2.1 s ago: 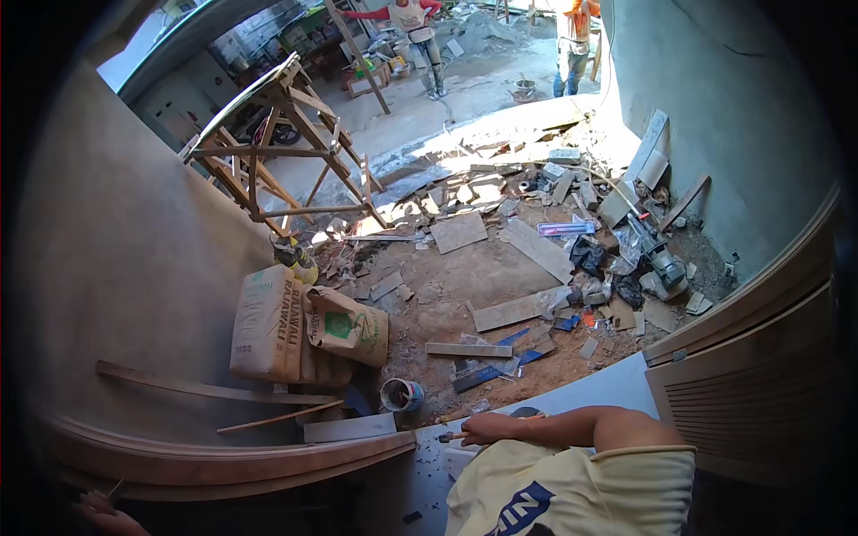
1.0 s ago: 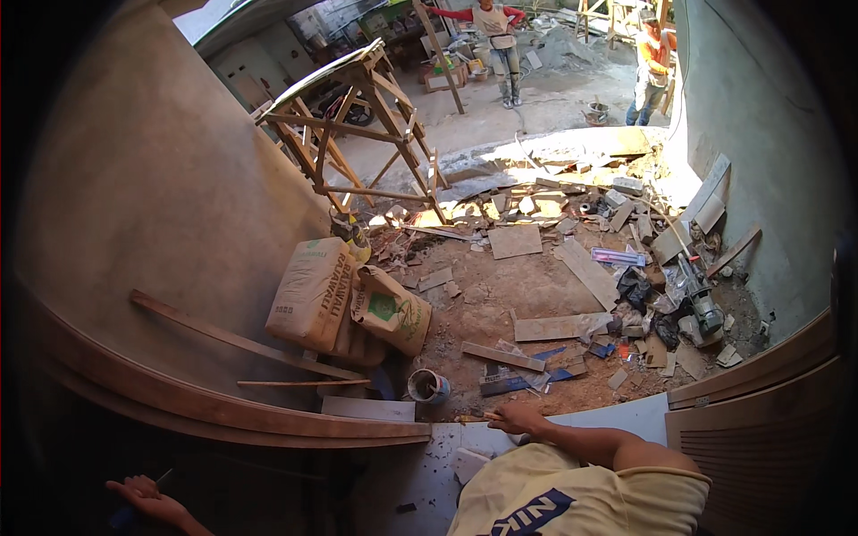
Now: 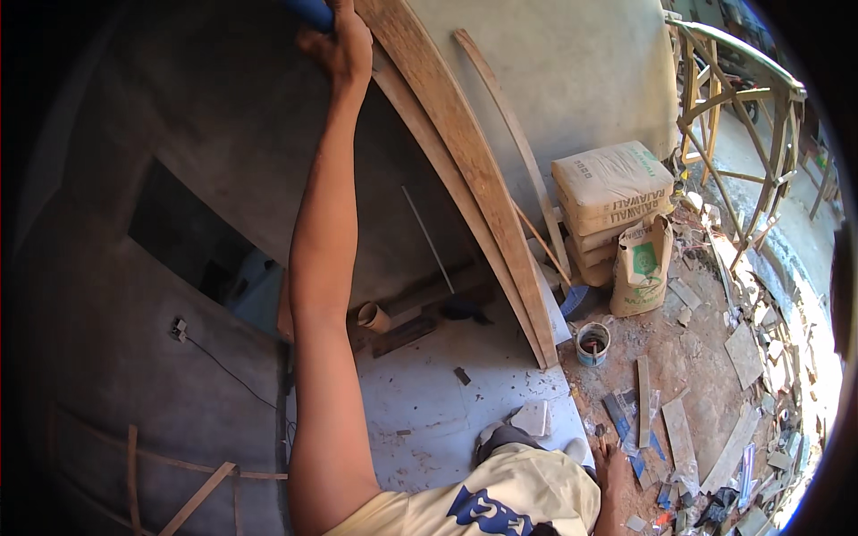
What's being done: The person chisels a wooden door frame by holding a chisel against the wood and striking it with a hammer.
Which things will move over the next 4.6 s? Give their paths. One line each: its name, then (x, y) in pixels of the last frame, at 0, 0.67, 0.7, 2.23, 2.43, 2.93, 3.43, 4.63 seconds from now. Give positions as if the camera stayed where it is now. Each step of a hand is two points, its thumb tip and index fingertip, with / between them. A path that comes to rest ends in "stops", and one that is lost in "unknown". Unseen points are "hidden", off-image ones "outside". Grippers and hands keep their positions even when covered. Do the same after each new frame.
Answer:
blue-handled chisel: (330, 21) (332, 18) (333, 19) (428, 53) (433, 47) (430, 55) (357, 61) (332, 79)
claw hammer with orange handle: (605, 452) (602, 449) (601, 450) (642, 136) (539, 108) (699, 271) (657, 384) (651, 409)
left hand: outside/(343, 7) outside/(350, 15) outside/(351, 16) (440, 36)/(431, 46) (459, 33)/(445, 45) (457, 35)/(439, 49) (393, 37)/(387, 61) (339, 35)/(352, 68)
right hand: (595, 446)/(602, 450) (594, 442)/(602, 449) (594, 442)/(602, 449) (624, 115)/(591, 157) (534, 86)/(540, 115) (723, 238)/(688, 247) (670, 357)/(653, 370) (666, 385)/(650, 400)

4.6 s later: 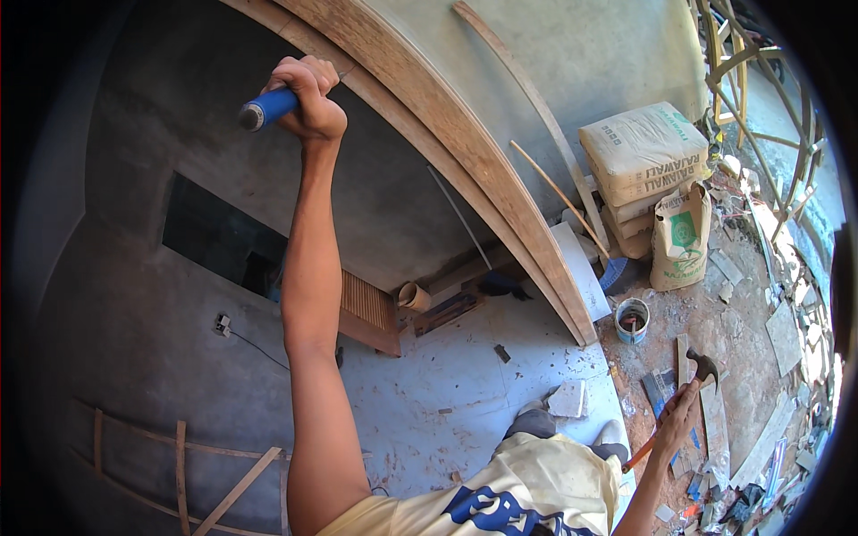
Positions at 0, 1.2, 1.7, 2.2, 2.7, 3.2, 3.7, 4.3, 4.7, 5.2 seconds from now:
blue-handled chisel: (291, 98) (443, 43) (445, 35) (427, 41) (446, 134) (433, 103) (429, 100) (434, 102) (440, 111) (447, 113)
claw hammer with orange handle: (678, 406) (652, 285) (583, 222) (534, 156) (713, 340) (712, 336) (711, 333) (681, 317) (671, 324) (672, 328)
left hand: (281, 57)/(313, 79) (442, 14)/(443, 34) (456, 13)/(451, 14) (435, 8)/(432, 32) (478, 104)/(441, 130) (463, 71)/(425, 103) (460, 68)/(421, 101) (462, 76)/(431, 103) (472, 84)/(434, 112) (477, 90)/(441, 115)
right hand: (696, 380)/(678, 396) (678, 239)/(646, 267) (604, 179)/(579, 206) (510, 111)/(530, 138) (757, 305)/(724, 315) unknown

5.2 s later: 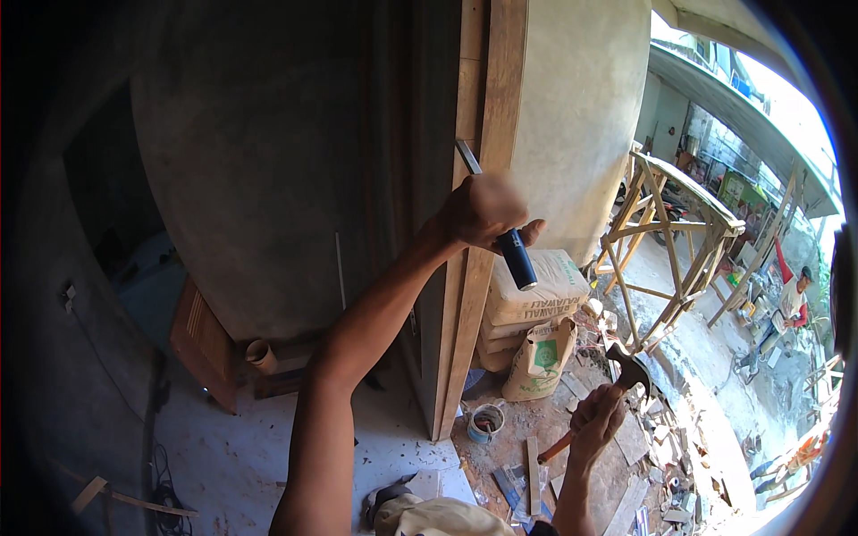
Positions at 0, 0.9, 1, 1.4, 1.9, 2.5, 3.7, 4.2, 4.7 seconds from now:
blue-handled chisel: (500, 221) (496, 223) (497, 224) (505, 218) (507, 203) (504, 207) (515, 216) stops
claw hammer with orange handle: (601, 409) (596, 408) (596, 409) (593, 400) (573, 342) (604, 409) (611, 417) (606, 416) (601, 415)
left hand: (532, 219)/(497, 220) (533, 223)/(496, 223) (532, 223)/(497, 224) (540, 211)/(504, 216) (541, 193)/(508, 202) (542, 205)/(505, 209) (550, 205)/(515, 210) stops
right hand: (621, 388)/(597, 399) (614, 385)/(592, 400) (615, 386)/(591, 397) (611, 381)/(588, 388) (587, 325)/(563, 335) (633, 399)/(605, 402) (635, 397)/(613, 403) unknown

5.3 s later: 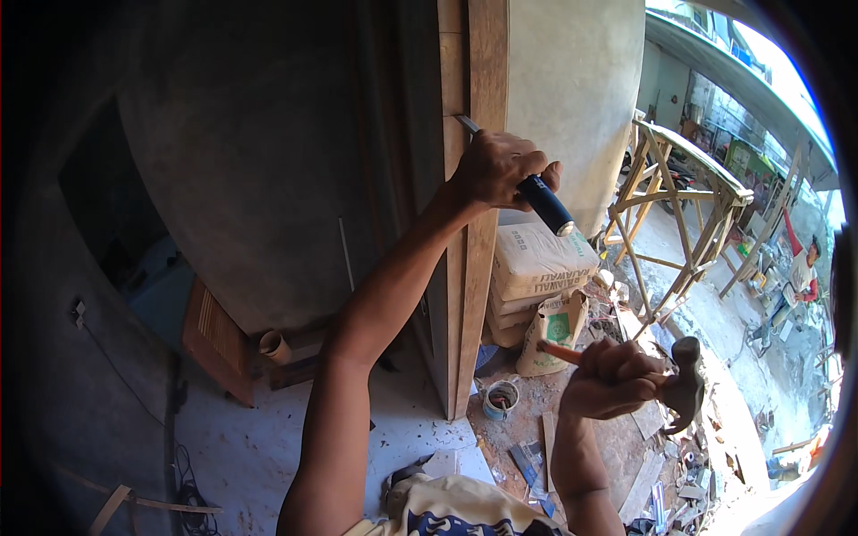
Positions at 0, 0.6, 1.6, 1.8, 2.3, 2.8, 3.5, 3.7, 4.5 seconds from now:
blue-handled chisel: (521, 180) (519, 168) (494, 193) (489, 191) (488, 194) (489, 193) (495, 188) (503, 174) (520, 161)
claw hammer with orange handle: (627, 375) (574, 301) (599, 425) (601, 422) (599, 423) (597, 422) (595, 417) (597, 379) (614, 337)
left hand: (556, 166)/(521, 173) (555, 160)/(534, 165) (535, 191)/(493, 191) (531, 183)/(491, 187) (527, 184)/(485, 190) (530, 184)/(488, 189) (533, 172)/(494, 183) (536, 150)/(503, 167) (555, 147)/(522, 159)
right hand: (654, 378)/(621, 374) (574, 289)/(559, 290) (614, 401)/(596, 414) (617, 399)/(599, 412) (614, 399)/(598, 413) (613, 398)/(596, 411) (609, 394)/(592, 405) (619, 363)/(589, 367) (642, 337)/(602, 331)

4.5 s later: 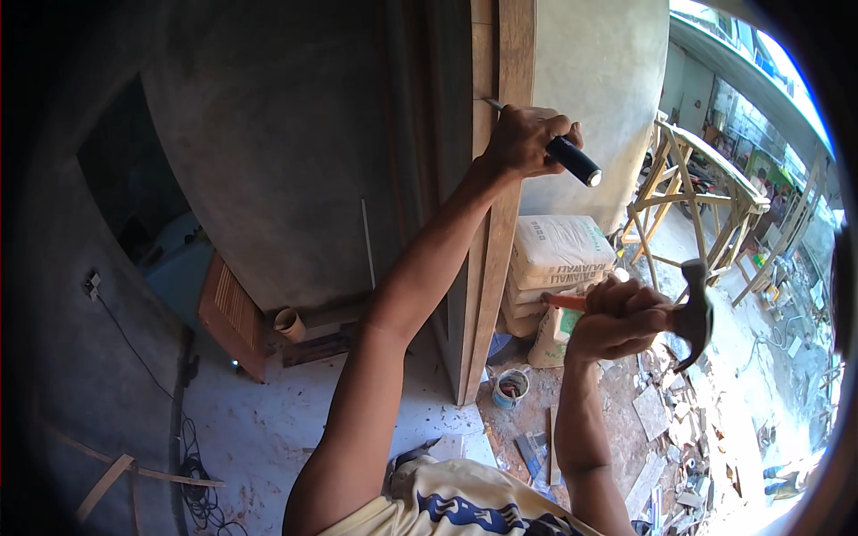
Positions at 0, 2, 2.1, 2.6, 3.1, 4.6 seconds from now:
blue-handled chisel: (550, 142) (528, 169) (528, 170) (535, 164) (542, 152) (522, 162)
claw hammer with orange handle: (633, 312) (634, 359) (633, 358) (630, 354) (603, 292) (635, 359)
left hand: (583, 132)/(552, 140) (556, 155)/(526, 163) (558, 154)/(527, 165) (564, 148)/(534, 158) (572, 147)/(549, 151) (555, 148)/(528, 153)
right hand: (659, 313)/(622, 305) (658, 340)/(632, 344) (657, 339)/(632, 344) (652, 334)/(628, 339) (607, 286)/(595, 296) (660, 339)/(636, 346)

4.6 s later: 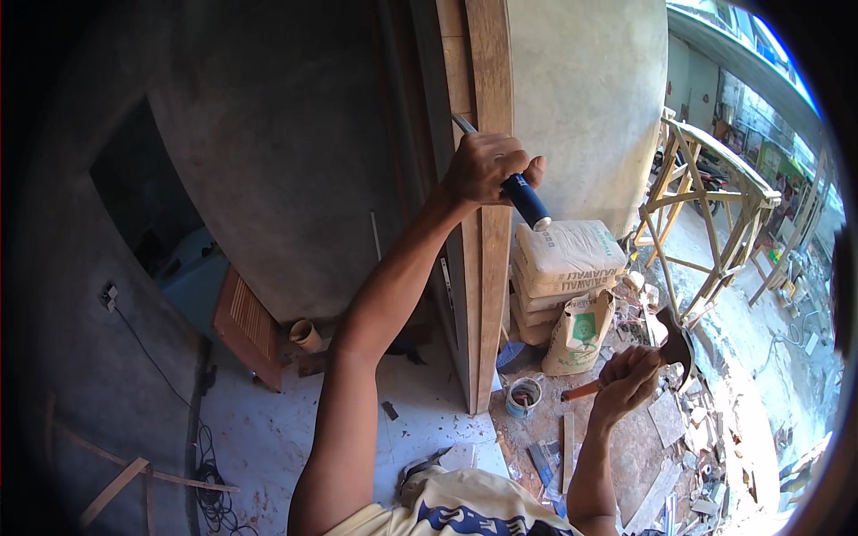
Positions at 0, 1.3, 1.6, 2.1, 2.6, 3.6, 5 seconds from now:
blue-handled chisel: (505, 176) (507, 164) (504, 159) (479, 215) (516, 174) (512, 188) (535, 152)
claw hammer with orange handle: (631, 373) (574, 294) (571, 292) (628, 364) (632, 368) (623, 364) (657, 350)
left hand: (539, 158)/(510, 166) (539, 140)/(509, 157) (541, 138)/(511, 153) (511, 183)/(478, 199) (552, 157)/(514, 169) (543, 167)/(510, 182) (565, 130)/(537, 145)
right hand: (658, 352)/(633, 359) (596, 294)/(577, 302) (583, 287)/(566, 298) (658, 351)/(628, 355) (656, 350)/(630, 355) (646, 342)/(622, 353) (655, 286)/(625, 301)

